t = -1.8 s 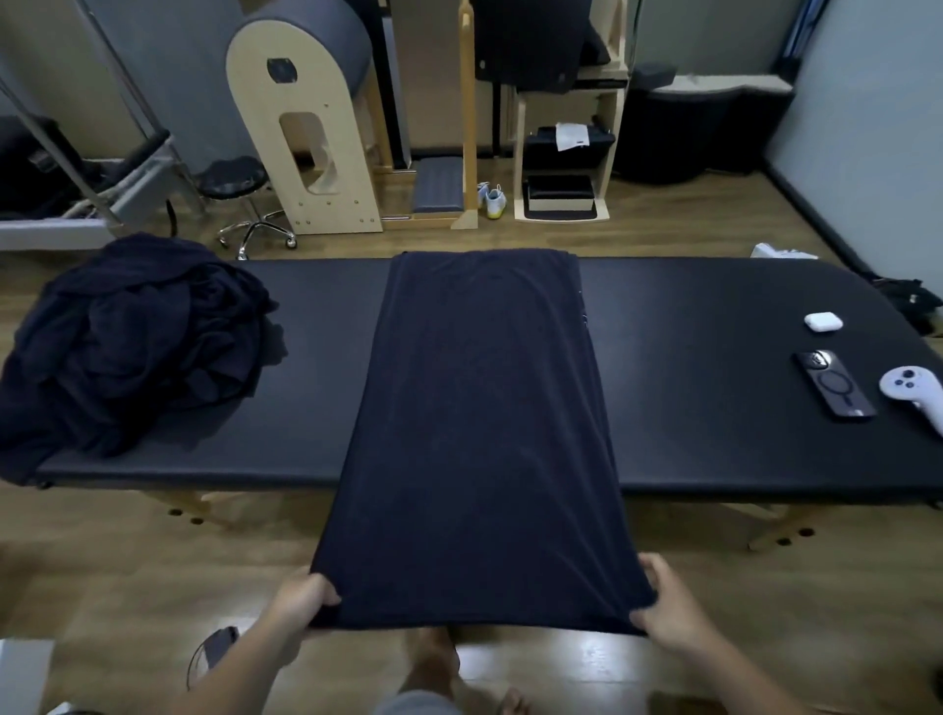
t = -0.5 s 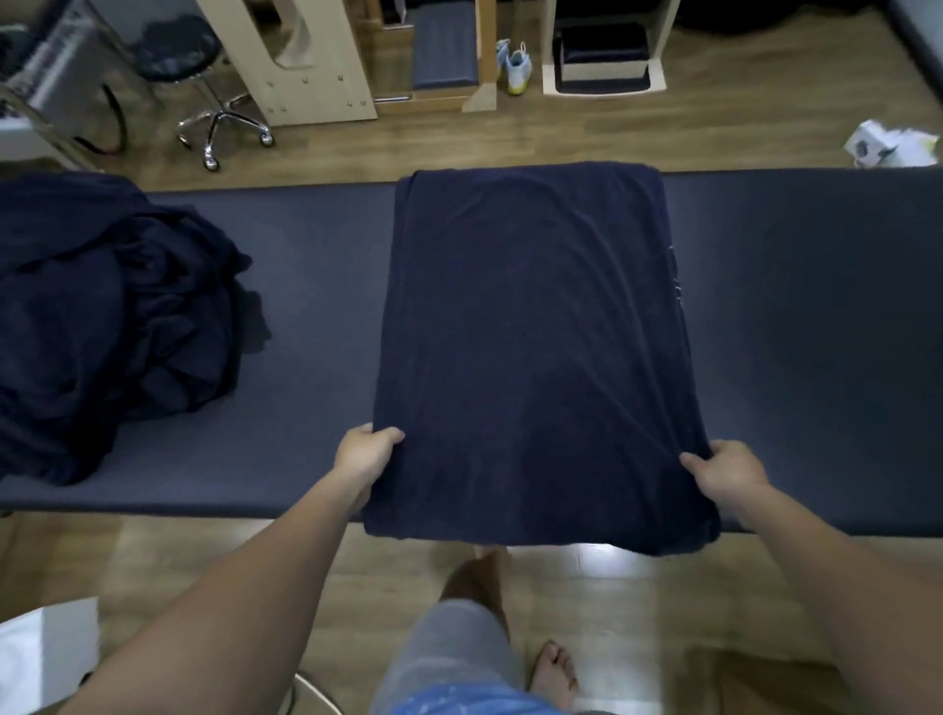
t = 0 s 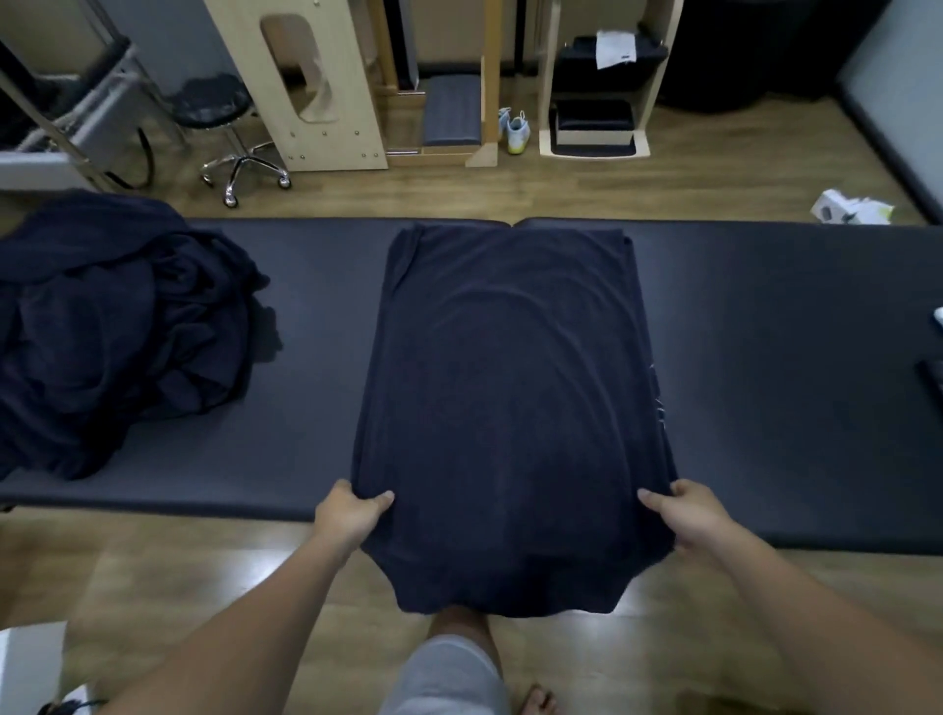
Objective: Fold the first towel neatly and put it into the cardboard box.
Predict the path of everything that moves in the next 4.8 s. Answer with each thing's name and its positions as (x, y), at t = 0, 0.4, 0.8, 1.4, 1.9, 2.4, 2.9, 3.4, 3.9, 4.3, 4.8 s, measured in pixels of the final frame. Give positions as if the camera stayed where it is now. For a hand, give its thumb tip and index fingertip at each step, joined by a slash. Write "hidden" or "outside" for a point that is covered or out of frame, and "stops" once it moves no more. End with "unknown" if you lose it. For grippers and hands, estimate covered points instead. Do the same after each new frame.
dark navy towel with white logo: (513, 413) (512, 376) (513, 357) (513, 344) (512, 345) (512, 338) (517, 323) (513, 333) (517, 360) (515, 378) (513, 383)
left hand: (390, 489)/(367, 492) (394, 402)/(392, 398) (414, 308)/(400, 317) (409, 220)/(405, 231) (416, 227)/(405, 240) (420, 234)/(425, 247) (411, 147)/(403, 167) (472, 305)/(466, 281) (423, 402)/(411, 375) (398, 498)/(373, 468) (377, 533)/(348, 538)
right hand: (636, 490)/(654, 499) (608, 355)/(635, 361) (597, 276)/(602, 278) (614, 223)/(610, 239) (593, 230)/(623, 238) (598, 248)/(637, 255) (605, 170)/(628, 168) (566, 313)/(574, 290) (559, 423)/(560, 393) (646, 511)/(661, 479) (660, 575)/(666, 575)

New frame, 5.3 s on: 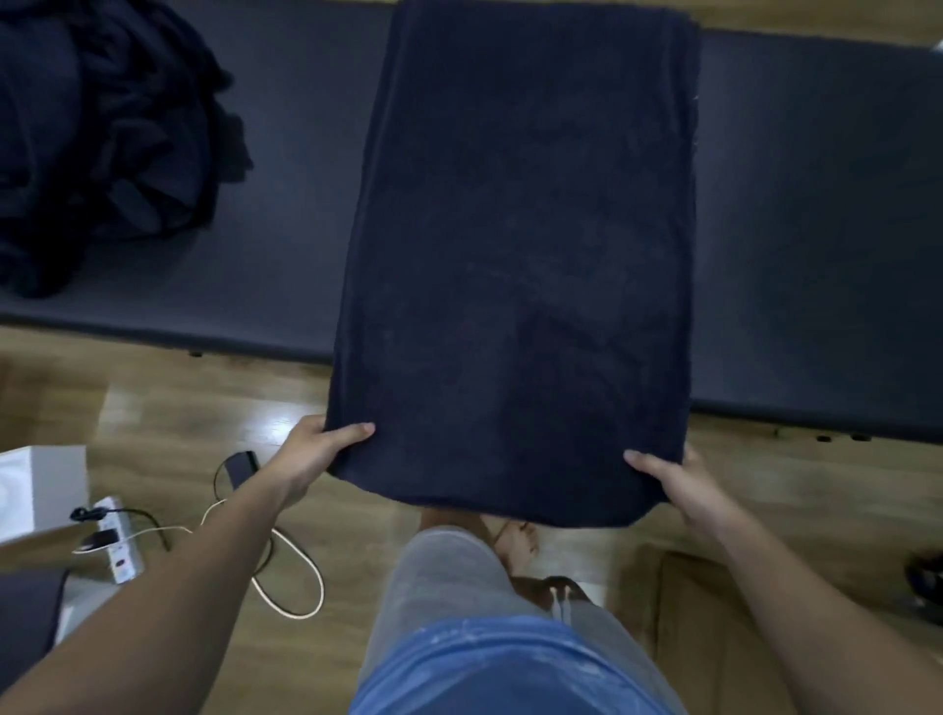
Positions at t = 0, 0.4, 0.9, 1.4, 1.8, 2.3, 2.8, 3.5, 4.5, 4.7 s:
dark navy towel with white logo: (523, 265) (524, 309) (537, 329) (533, 345) (530, 327) (534, 209) (530, 178) (528, 198) (535, 191) (532, 190)
left hand: (378, 430)/(373, 422) (346, 462)/(349, 449) (317, 504)/(350, 483) (314, 555)/(334, 525) (312, 481)/(331, 461) (393, 294)/(381, 299) (380, 249)/(386, 267) (373, 258)/(379, 254) (359, 351)/(362, 341) (356, 336)/(363, 344)
right hand: (614, 453)/(633, 436) (669, 511)/(670, 507) (738, 542)/(712, 539) (759, 617)/(713, 586) (751, 545)/(745, 526) (670, 328)/(685, 336) (668, 308)/(664, 321) (666, 283)/(670, 299) (684, 380)/(673, 362) (690, 390)/(682, 374)

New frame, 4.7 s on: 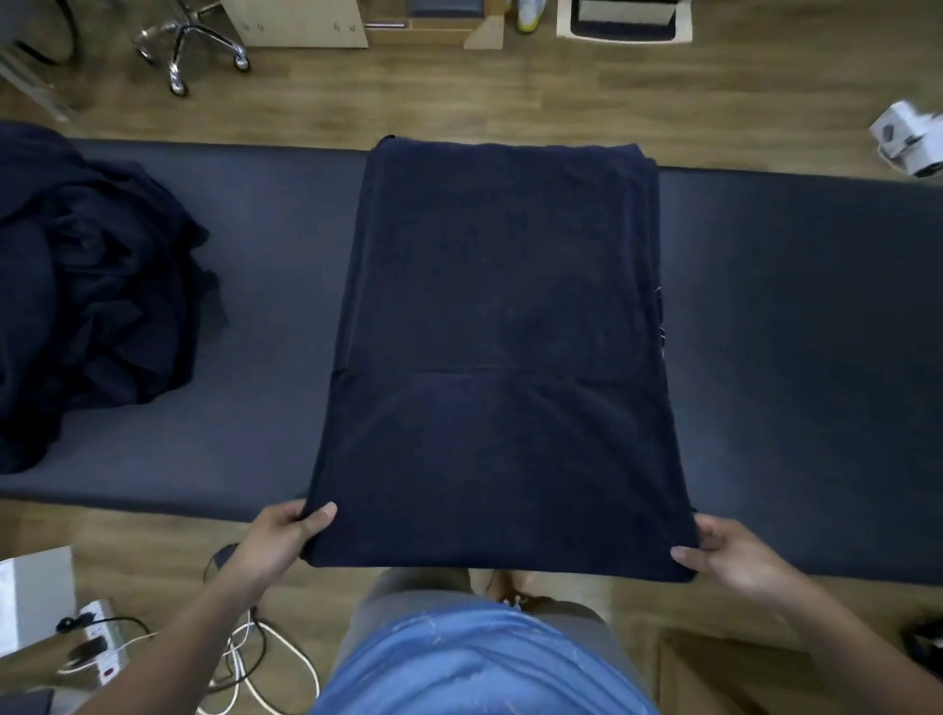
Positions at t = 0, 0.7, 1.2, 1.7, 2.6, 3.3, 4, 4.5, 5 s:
dark navy towel with white logo: (501, 357) (515, 367) (514, 357) (503, 402) (499, 354) (505, 345) (509, 383) (515, 400) (517, 405)
left hand: (334, 512)/(342, 520) (354, 508)/(325, 488) (389, 593)/(418, 529) (355, 540)/(392, 556) (381, 409)/(374, 408) (339, 376)/(359, 382) (371, 481)/(364, 463) (358, 465)/(358, 462) (347, 501)/(355, 497)
right hand: (665, 556)/(657, 530) (684, 481)/(699, 486) (634, 585)/(602, 526) (676, 573)/(637, 567) (635, 429)/(648, 415) (676, 415)/(673, 399) (659, 471)/(653, 465) (662, 484)/(657, 501) (675, 504)/(669, 506)

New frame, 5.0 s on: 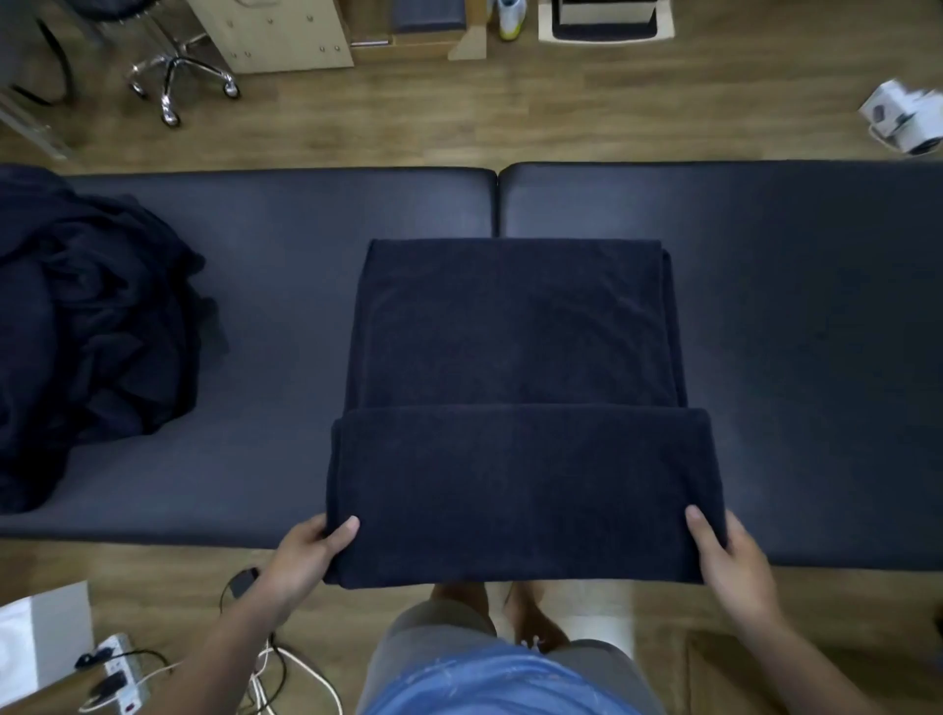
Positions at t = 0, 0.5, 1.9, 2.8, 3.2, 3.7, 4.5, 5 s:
left hand: (356, 521)/(364, 517) (430, 638)/(433, 533) (424, 384)/(407, 334) (512, 407)/(520, 360) (432, 380)/(403, 336) (357, 381)/(335, 381) (547, 382)/(554, 333) (515, 335)/(526, 341)
right hand: (690, 505)/(684, 507) (625, 613)/(611, 523) (621, 403)/(617, 339) (593, 309)/(592, 316) (670, 332)/(676, 352) (498, 404)/(499, 347) (570, 424)/(563, 382) (653, 401)/(671, 395)

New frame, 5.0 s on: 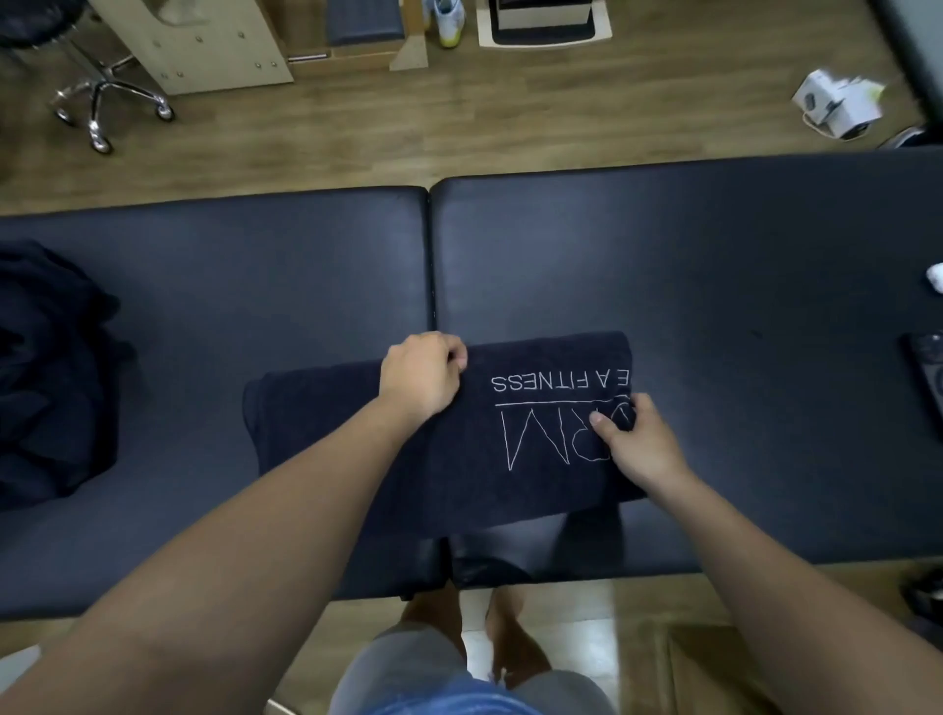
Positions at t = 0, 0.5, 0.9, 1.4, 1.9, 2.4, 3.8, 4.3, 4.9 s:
dark navy towel with white logo: (449, 435) (442, 443) (454, 437) (443, 434) (438, 422) (444, 424) (485, 465) outside outside
left hand: (448, 358)/(460, 364) (471, 410)/(441, 356) (315, 393)/(272, 399) (255, 364)/(248, 382) (231, 367)/(237, 383) (271, 461)/(270, 473) (377, 394)/(373, 394) (597, 610)/(588, 580) outside
right hand: (593, 414)/(613, 405) (578, 361)/(591, 337) (567, 342)/(586, 328) (599, 327)/(597, 347) (599, 337)/(594, 339) (590, 397)/(598, 395) (658, 499)/(663, 497) outside outside

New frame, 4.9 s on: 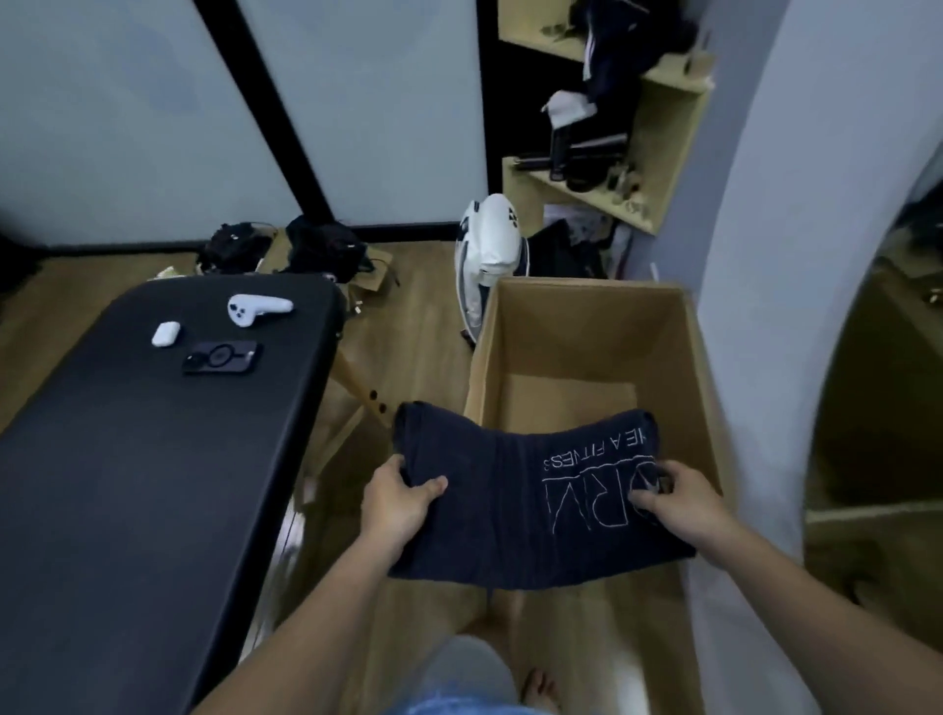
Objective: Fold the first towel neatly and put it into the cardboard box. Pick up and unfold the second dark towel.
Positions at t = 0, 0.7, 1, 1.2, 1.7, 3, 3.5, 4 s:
dark navy towel with white logo: (533, 501) (587, 330) (564, 419) (564, 419) (564, 419) hidden hidden hidden
left hand: (448, 476)/(428, 465) (560, 318)/(537, 314) (554, 330)/(524, 319) (561, 334)/(533, 323) (497, 292)/(464, 272) unknown
right hand: (627, 495)/(639, 474) (632, 335)/(648, 323) (631, 334)/(646, 317) (623, 337)/(633, 320) (517, 266)/(510, 244) unknown

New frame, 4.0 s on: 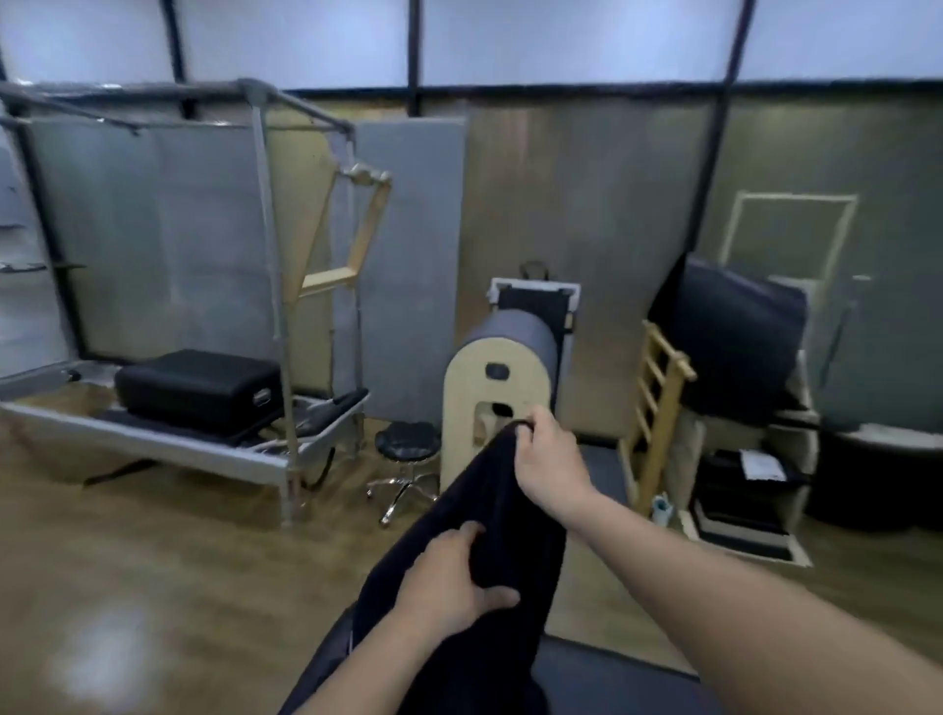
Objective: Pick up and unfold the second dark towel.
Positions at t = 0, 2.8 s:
second dark navy towel: (474, 575) outside
left hand: (523, 598)/(491, 535) (671, 357)/(660, 341)
right hand: (524, 423)/(523, 434) outside

